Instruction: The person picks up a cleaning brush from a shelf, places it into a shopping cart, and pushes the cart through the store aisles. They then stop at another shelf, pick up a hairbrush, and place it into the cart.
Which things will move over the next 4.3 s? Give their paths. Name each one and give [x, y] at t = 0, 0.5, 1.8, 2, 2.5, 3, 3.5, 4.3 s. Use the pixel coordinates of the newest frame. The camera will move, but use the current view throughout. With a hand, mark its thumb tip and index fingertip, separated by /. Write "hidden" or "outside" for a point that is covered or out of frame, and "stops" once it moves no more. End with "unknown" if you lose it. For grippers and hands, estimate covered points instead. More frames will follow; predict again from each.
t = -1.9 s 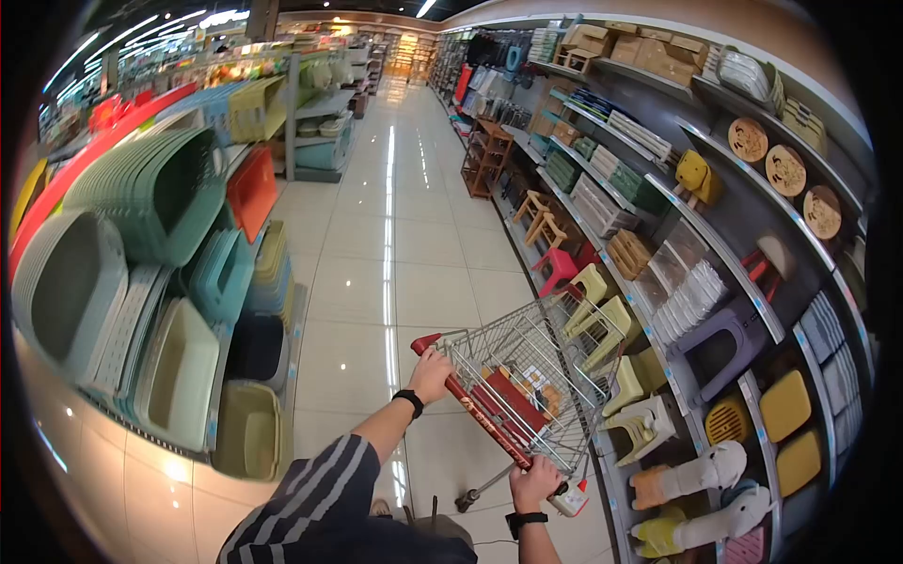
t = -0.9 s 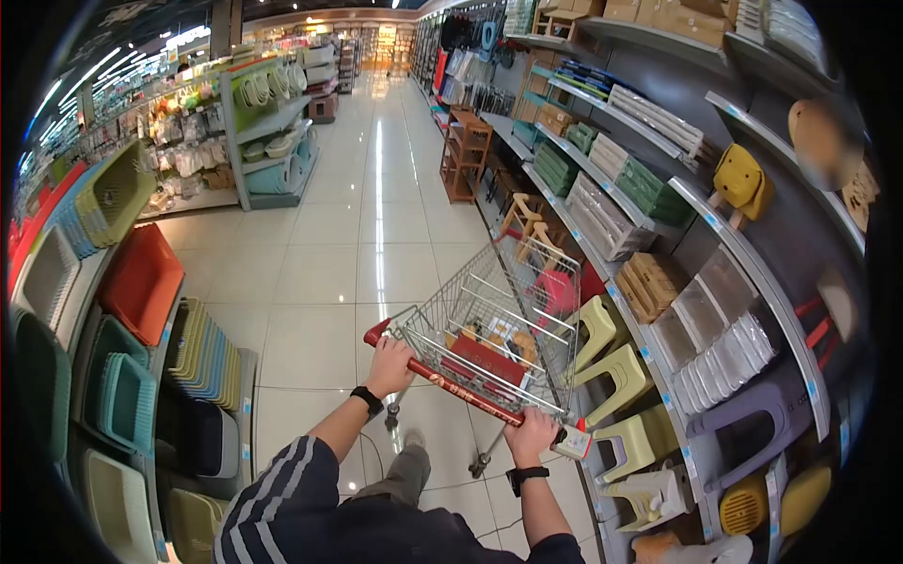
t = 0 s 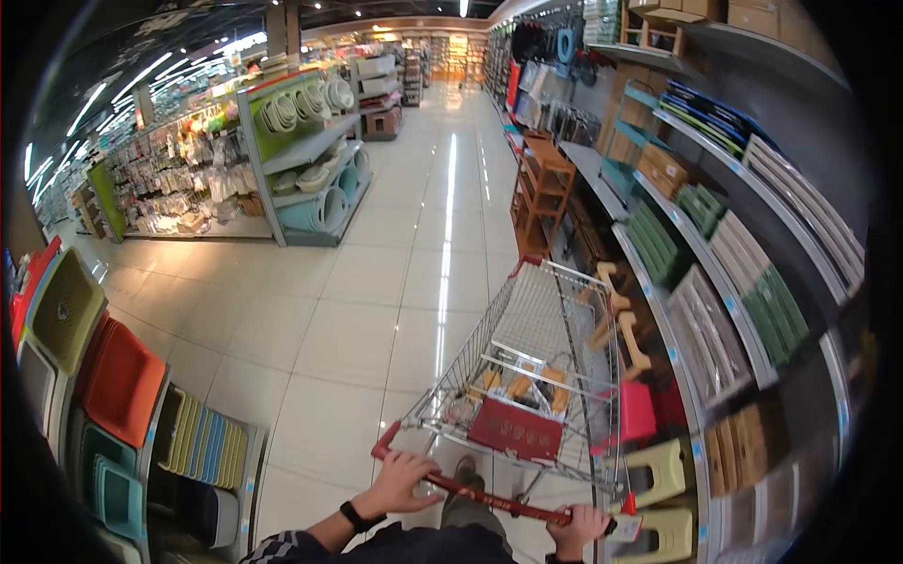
wire shopping cart with red handle: [522, 384] [507, 253] [468, 133] [467, 126] [455, 110] [447, 103] [452, 94] [453, 88]
left hand: [441, 496]/[440, 471] [444, 331]/[445, 318] [451, 160]/[451, 153] [451, 151]/[451, 146] [441, 129]/[441, 125] [436, 116]/[436, 113] [440, 107]/[440, 104] [448, 96]/[448, 94]
right hand: [568, 510]/[571, 513] [549, 353]/[550, 353] [504, 163]/[505, 161] [499, 153]/[500, 151] [481, 131]/[483, 128] [471, 115]/[473, 114] [470, 103]/[471, 104] [474, 98]/[474, 97]

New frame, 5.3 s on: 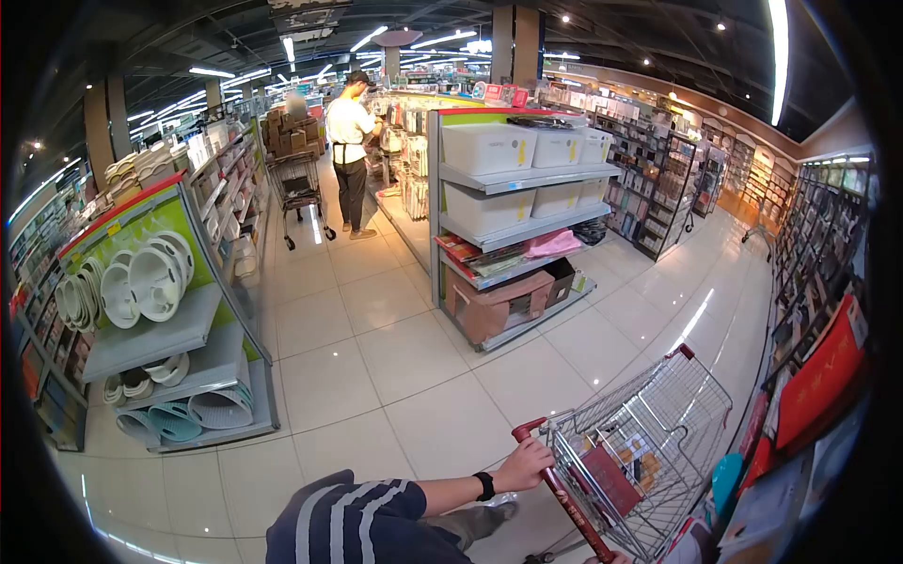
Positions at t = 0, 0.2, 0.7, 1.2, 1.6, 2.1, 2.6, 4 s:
wire shopping cart with red handle: [632, 451] [668, 412] [727, 350] [752, 317] [758, 297] [766, 279] [774, 268] [780, 243]
left hand: [541, 472]/[550, 465] [594, 438]/[603, 430] [678, 371]/[685, 364] [715, 334]/[718, 332] [730, 313]/[731, 311] [744, 291]/[742, 290] [753, 274]/[753, 274] [769, 247]/[769, 246]
right hand: [614, 553]/[610, 556] [662, 510]/[660, 514] [728, 423]/[731, 426] [759, 369]/[761, 373] [768, 348]/[770, 346] [775, 322]/[776, 319] [779, 300]/[780, 299] [788, 265]/[788, 263]

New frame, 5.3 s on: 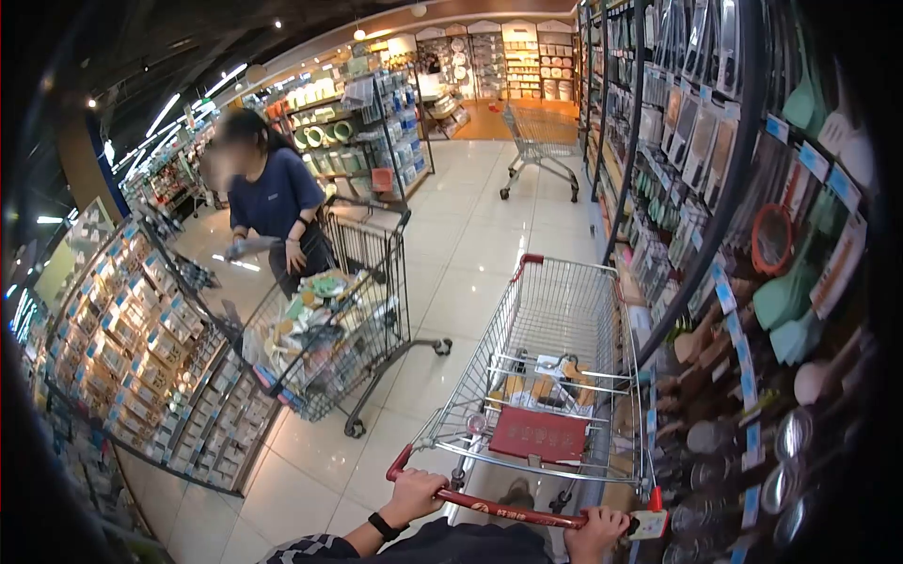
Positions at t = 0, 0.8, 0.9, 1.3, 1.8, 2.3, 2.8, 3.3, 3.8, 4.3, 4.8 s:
wire shopping cart with red handle: [545, 384] [534, 213] [528, 201] [511, 171] [492, 147] [473, 127] [461, 116] [459, 105] [456, 100] [456, 96] [464, 94]
left hand: [444, 491]/[445, 487] [503, 277]/[502, 271] [504, 258]/[503, 251] [501, 212]/[500, 202] [482, 176]/[481, 171] [463, 149]/[463, 147] [449, 133]/[449, 132] [442, 122]/[442, 121] [438, 114]/[438, 113] [443, 107]/[442, 106] [465, 100]/[464, 99]
right hand: [578, 519]/[584, 515] [594, 279]/[594, 274] [589, 261]/[589, 257] [571, 210]/[569, 206] [538, 172]/[537, 169] [509, 146]/[508, 144] [488, 129]/[487, 127] [476, 118]/[475, 116] [468, 111]/[467, 109] [467, 104]/[469, 102] [490, 100]/[490, 99]

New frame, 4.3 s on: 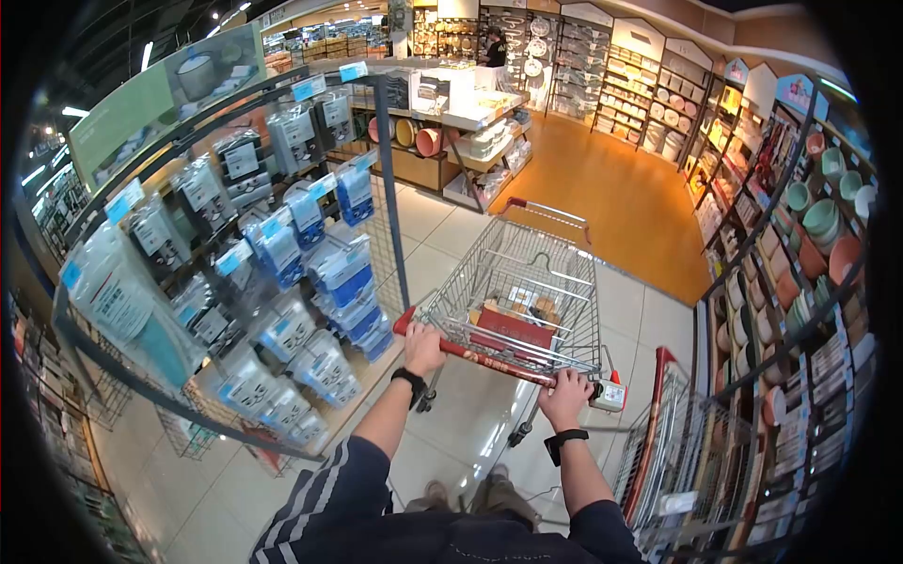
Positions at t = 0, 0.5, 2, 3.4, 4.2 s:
wire shopping cart with red handle: [519, 299] [554, 242] [487, 135] [383, 105] [338, 100]
left hand: [439, 349]/[441, 339] [547, 322]/[544, 305] [531, 173]/[525, 172] [403, 125]/[400, 122] [353, 114]/[351, 113]
right hand: [547, 387]/[558, 377] [627, 295]/[626, 290] [544, 150]/[540, 144] [423, 111]/[421, 106] [376, 102]/[376, 98]

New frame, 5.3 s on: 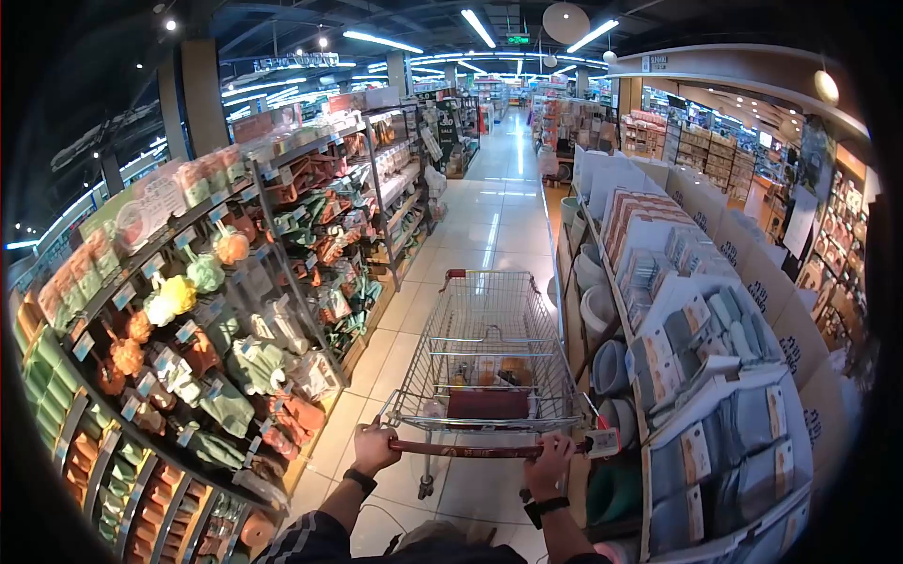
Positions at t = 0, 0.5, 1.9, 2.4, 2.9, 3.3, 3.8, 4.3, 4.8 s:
wire shopping cart with red handle: [488, 364] [494, 289] [502, 191] [505, 185] [504, 181] [492, 183] [480, 172] [476, 168] [472, 171]
left hand: [396, 446]/[394, 443] [433, 346]/[431, 344] [525, 211]/[524, 205] [499, 196]/[496, 198] [480, 191]/[473, 190] [473, 185]/[468, 182] [476, 178]/[471, 183] [467, 178]/[464, 184] [468, 209]/[460, 214]
right hand: [534, 457]/[542, 444] [542, 343]/[548, 337] [545, 216]/[549, 220] [552, 191]/[558, 190] [558, 176]/[563, 179] [545, 179]/[550, 179] [493, 167]/[494, 168] stops

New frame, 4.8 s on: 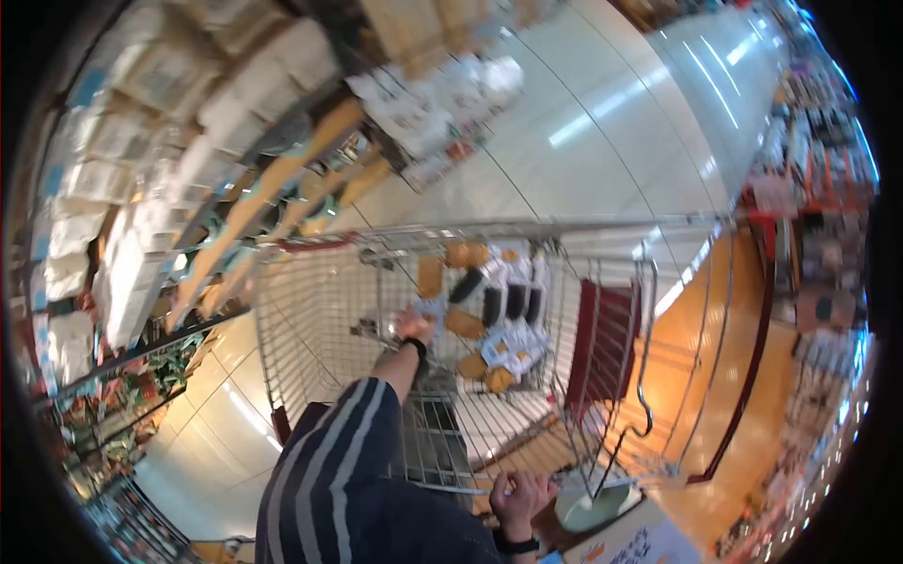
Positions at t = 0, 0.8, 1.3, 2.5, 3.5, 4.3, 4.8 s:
wooden paddle hairbrush on white card: [429, 289] [317, 239] [320, 352] [157, 140] [109, 101] hidden hidden
left hand: [436, 318]/[409, 304] [223, 384]/[186, 344] [214, 561]/[168, 499] unknown
right hand: [506, 475]/[509, 480] [515, 461]/[517, 467] [529, 457]/[531, 459] [541, 438]/[541, 441] [533, 423]/[536, 431] [544, 404]/[545, 412] [550, 395]/[552, 405]

